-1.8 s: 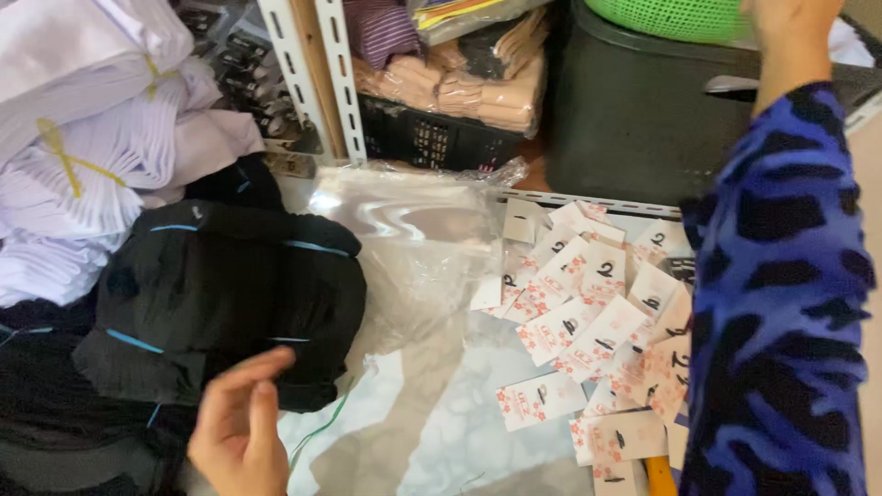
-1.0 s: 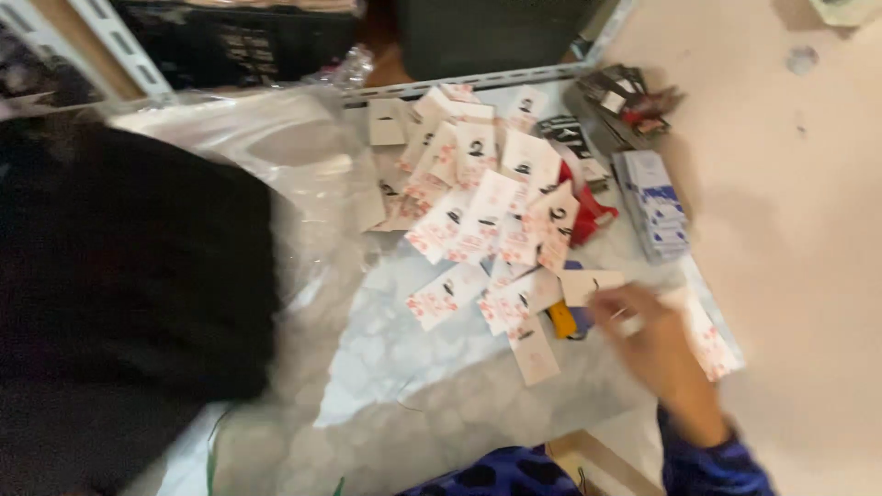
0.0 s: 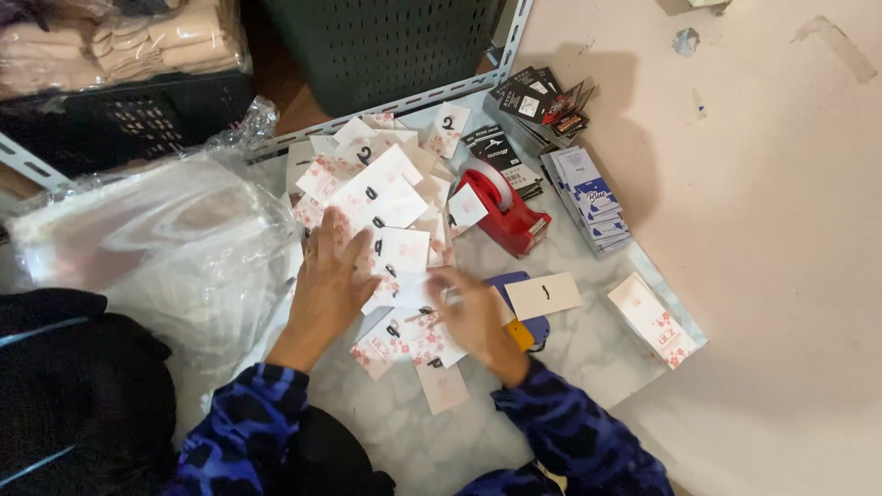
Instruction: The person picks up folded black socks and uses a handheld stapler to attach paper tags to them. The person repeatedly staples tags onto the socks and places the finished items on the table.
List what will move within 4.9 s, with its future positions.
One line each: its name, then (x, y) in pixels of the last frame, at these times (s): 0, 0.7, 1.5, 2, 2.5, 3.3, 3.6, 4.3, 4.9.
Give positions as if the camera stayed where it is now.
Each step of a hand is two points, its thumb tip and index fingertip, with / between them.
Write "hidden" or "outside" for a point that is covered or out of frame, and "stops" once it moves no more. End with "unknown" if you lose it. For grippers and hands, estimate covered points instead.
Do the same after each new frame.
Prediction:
bundle of black socks: (328, 457) (328, 457) (328, 457) (328, 457) (328, 457) (328, 457) (328, 457) (321, 440) (342, 450)
red tape dispenser: (503, 209) (495, 204) (614, 176) (613, 186) stops
blue tagging gun with orange trigger: (521, 314) (521, 314) (521, 314) (471, 308) (548, 309) stops
small pale green scissors: hidden hidden hidden hidden (438, 322) hidden hidden hidden (328, 478)
handful of white floral paper tags: (386, 241) (405, 228) (387, 185) (374, 115) (515, 229) stops
left hand: (375, 285)/(366, 235) (463, 279)/(458, 212) (394, 220)/(388, 162) (396, 159)/(383, 143) (313, 242)/(300, 217) (217, 403)/(199, 371) outside outside/(187, 469) (278, 445)/(256, 456)
right hand: (424, 289)/(423, 276) (497, 249)/(533, 199) (606, 219)/(664, 185) (467, 342)/(451, 289) (431, 275)/(417, 265) (457, 336)/(423, 328) (440, 339)/(433, 339) (424, 347)/(413, 338) (347, 475)/(327, 446)

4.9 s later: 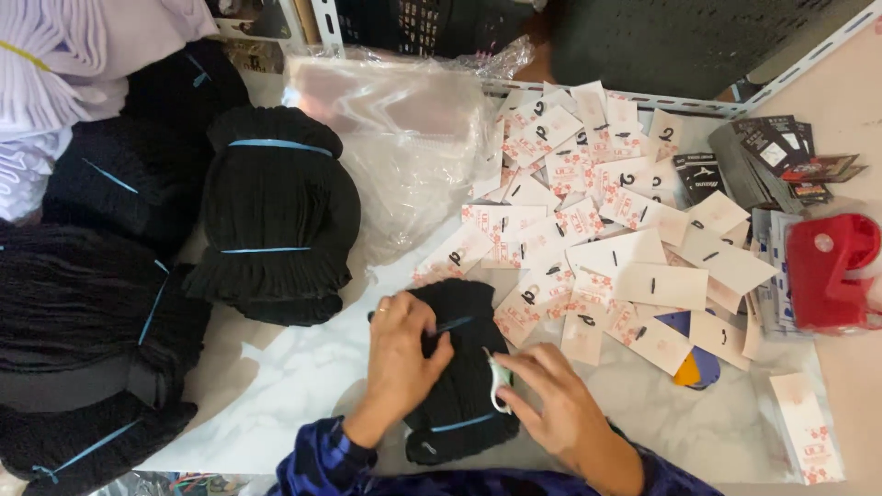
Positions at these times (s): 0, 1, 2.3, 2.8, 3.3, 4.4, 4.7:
bundle of black socks: (452, 369) (471, 381) (474, 371) (475, 365) (488, 381) (488, 381) (478, 396)
small pale green scissors: (498, 382) (494, 361) (526, 469) (524, 468) (608, 405) (607, 395) (607, 395)
left hand: (445, 334)/(430, 332) (461, 344)/(450, 354) (492, 461)/(486, 439) (494, 462)/(485, 437) (455, 415)/(454, 401) (480, 388)/(443, 318) (427, 350)/(435, 331)
right hand: (500, 389)/(494, 356) (499, 367)/(506, 352) (528, 476)/(529, 453) (535, 474)/(530, 456) (604, 406)/(601, 392) (580, 358)/(556, 330) (532, 365)/(522, 314)

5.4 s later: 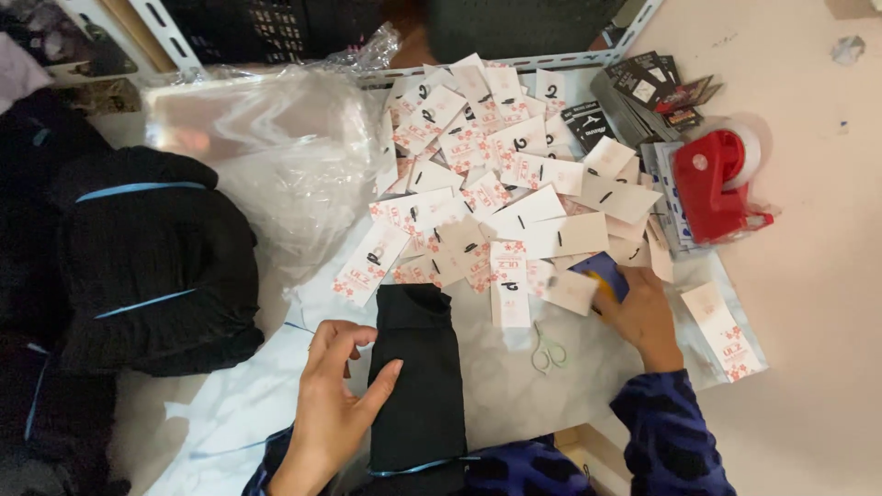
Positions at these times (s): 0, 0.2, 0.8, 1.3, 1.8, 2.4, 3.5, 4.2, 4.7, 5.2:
blue tagging gun with orange trigger: (601, 278) (586, 275) (552, 289) (544, 280) (645, 263) (480, 352) (469, 332) (502, 334) (517, 336) (536, 352)
pair of black socks: hidden hidden (423, 370) (419, 371) (418, 373) (412, 379) (370, 354) (375, 375) (392, 379) (420, 379)
white floral paper tag with hook: hidden hidden hidden hidden (569, 295) (429, 353) (361, 277) (468, 407) (472, 426) hidden
white floral paper tag with hook: (510, 285) (510, 285) (510, 285) (503, 329) (515, 397) stops
left hand: (395, 364)/(378, 340) (392, 367)/(378, 329) (406, 351)/(384, 341) (414, 361)/(402, 342) (414, 367)/(395, 345) (401, 371)/(422, 334) (349, 317)/(338, 301) (410, 398)/(428, 380) (423, 387)/(445, 388) (440, 391)/(459, 385)
right hand: (595, 289)/(615, 269) (573, 298)/(602, 270) (558, 303)/(547, 287) (546, 296)/(545, 275) (575, 270)/(583, 258) (460, 359)/(423, 313) (428, 349)/(433, 355) (462, 366)/(480, 354) (486, 372)/(504, 361) (502, 384)/(525, 373)

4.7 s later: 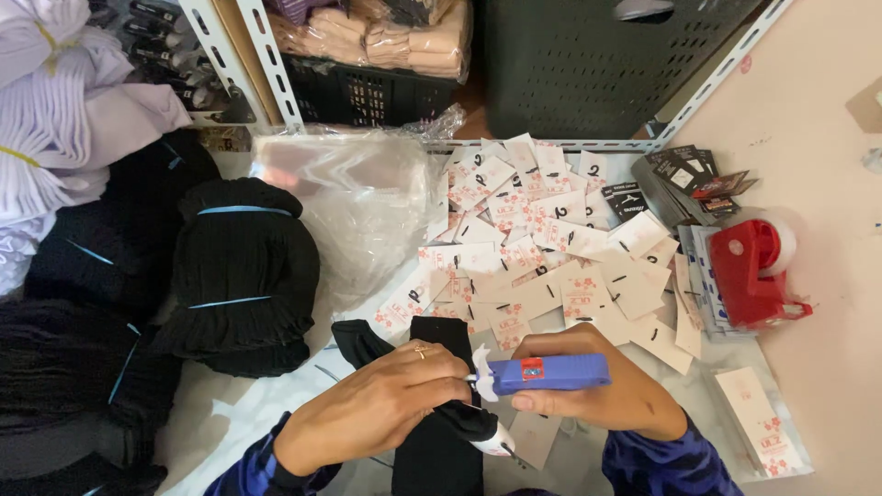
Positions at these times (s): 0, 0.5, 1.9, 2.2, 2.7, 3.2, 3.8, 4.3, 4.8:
blue tagging gun with orange trigger: (540, 372) (557, 387) (544, 368) (539, 383) (686, 347) (522, 375) (496, 363) (504, 378) (516, 358)
pair of black socks: (427, 389) (449, 399) (445, 400) (445, 405) (442, 397) (438, 392) (435, 378) stops
white floral paper tag with hook: (493, 438) hidden (472, 327) (487, 340) (453, 325) (449, 312) (449, 299) (454, 303) (444, 302)
left hand: (455, 396)/(473, 402) (466, 411)/(484, 408) (450, 361)/(466, 348) (474, 386)/(479, 366) (444, 350)/(434, 359) (425, 338)/(420, 319) (435, 347)/(422, 328) (472, 376)/(446, 320) (470, 354)/(467, 327)
right hand: (509, 400)/(526, 394) (523, 410)/(545, 406) (513, 385)/(511, 407) (507, 404)/(507, 406) (651, 335)/(622, 339) (485, 379)/(499, 381) (465, 358)/(474, 366) (472, 379)/(477, 366) (515, 334)/(484, 379)

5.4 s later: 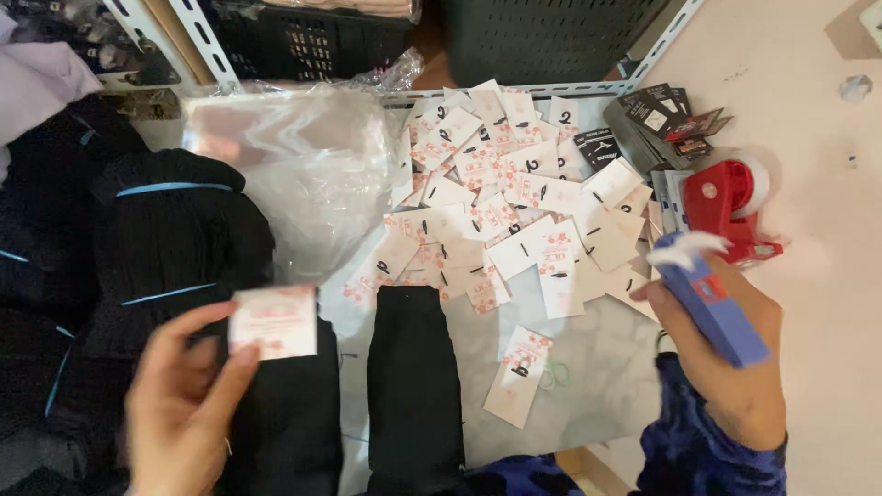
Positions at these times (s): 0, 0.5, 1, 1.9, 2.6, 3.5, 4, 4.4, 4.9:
blue tagging gun with orange trigger: (710, 300) (547, 280) (568, 278) (505, 308) (493, 349) (486, 341) (506, 345) (503, 336) (541, 328)
pair of black socks: (415, 379) (415, 379) (417, 378) (421, 380) (407, 363) (397, 359) (416, 347) (415, 346) (355, 334)
white floral paper tag with hook: (274, 322) (301, 344) stops
white floral paper tag with hook: hidden hidden (562, 299) (459, 343) (410, 288) (424, 285) (458, 279) (432, 276) (383, 273)
left hand: (254, 352)/(228, 308) (400, 359)/(383, 345) (406, 367)/(392, 351) (444, 366)/(447, 303) (394, 316)/(387, 310) (409, 328)/(397, 307) (447, 352)/(412, 289) (449, 330)/(448, 295) (374, 305)/(367, 285)
right hand: (655, 287)/(642, 292) (569, 290)/(557, 266) (569, 292)/(562, 270) (456, 336)/(460, 280) (456, 354)/(476, 346) (444, 339)/(443, 326) (466, 342)/(462, 331) (467, 332)/(480, 347) (521, 346)/(503, 342)

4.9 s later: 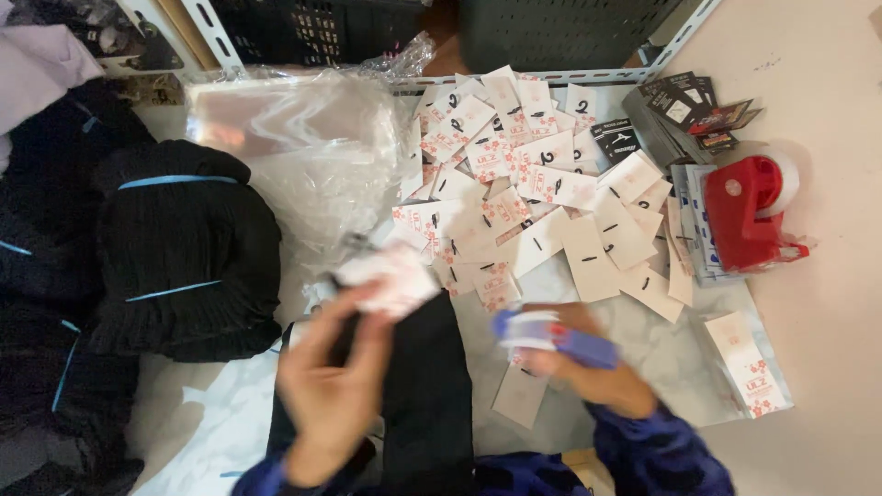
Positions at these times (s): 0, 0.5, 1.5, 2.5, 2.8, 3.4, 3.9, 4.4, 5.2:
blue tagging gun with orange trigger: (554, 338) (509, 264) (552, 267) (546, 319) (544, 319) (536, 318) (489, 336) (495, 352) (499, 329)
pair of black socks: (361, 351) (333, 390) (325, 376) stops
pair of black socks: (430, 383) (430, 383) (432, 374) (441, 369) (436, 373) (424, 348) (424, 350) (411, 366) (419, 364)
white floral paper tag with hook: (390, 280) (345, 325) (348, 316) stops
white floral paper tag with hook: hidden hidden (539, 288) (480, 337) (469, 325) (420, 277) (426, 270) (427, 282) (422, 273)
left hand: (380, 313)/(373, 292) (332, 345)/(317, 309) (424, 374)/(406, 353) (455, 365)/(444, 323) (448, 336)/(442, 323) (406, 301)/(399, 292) (413, 304)/(410, 293) (437, 327)/(439, 305) (486, 352)/(447, 294)
right hand: (534, 357)/(513, 349) (515, 282)/(496, 238) (554, 282)/(548, 256) (482, 347)/(489, 293) (484, 340)/(496, 277) (518, 344)/(507, 277) (452, 335)/(469, 323) (456, 350)/(470, 351) (462, 317)/(479, 362)

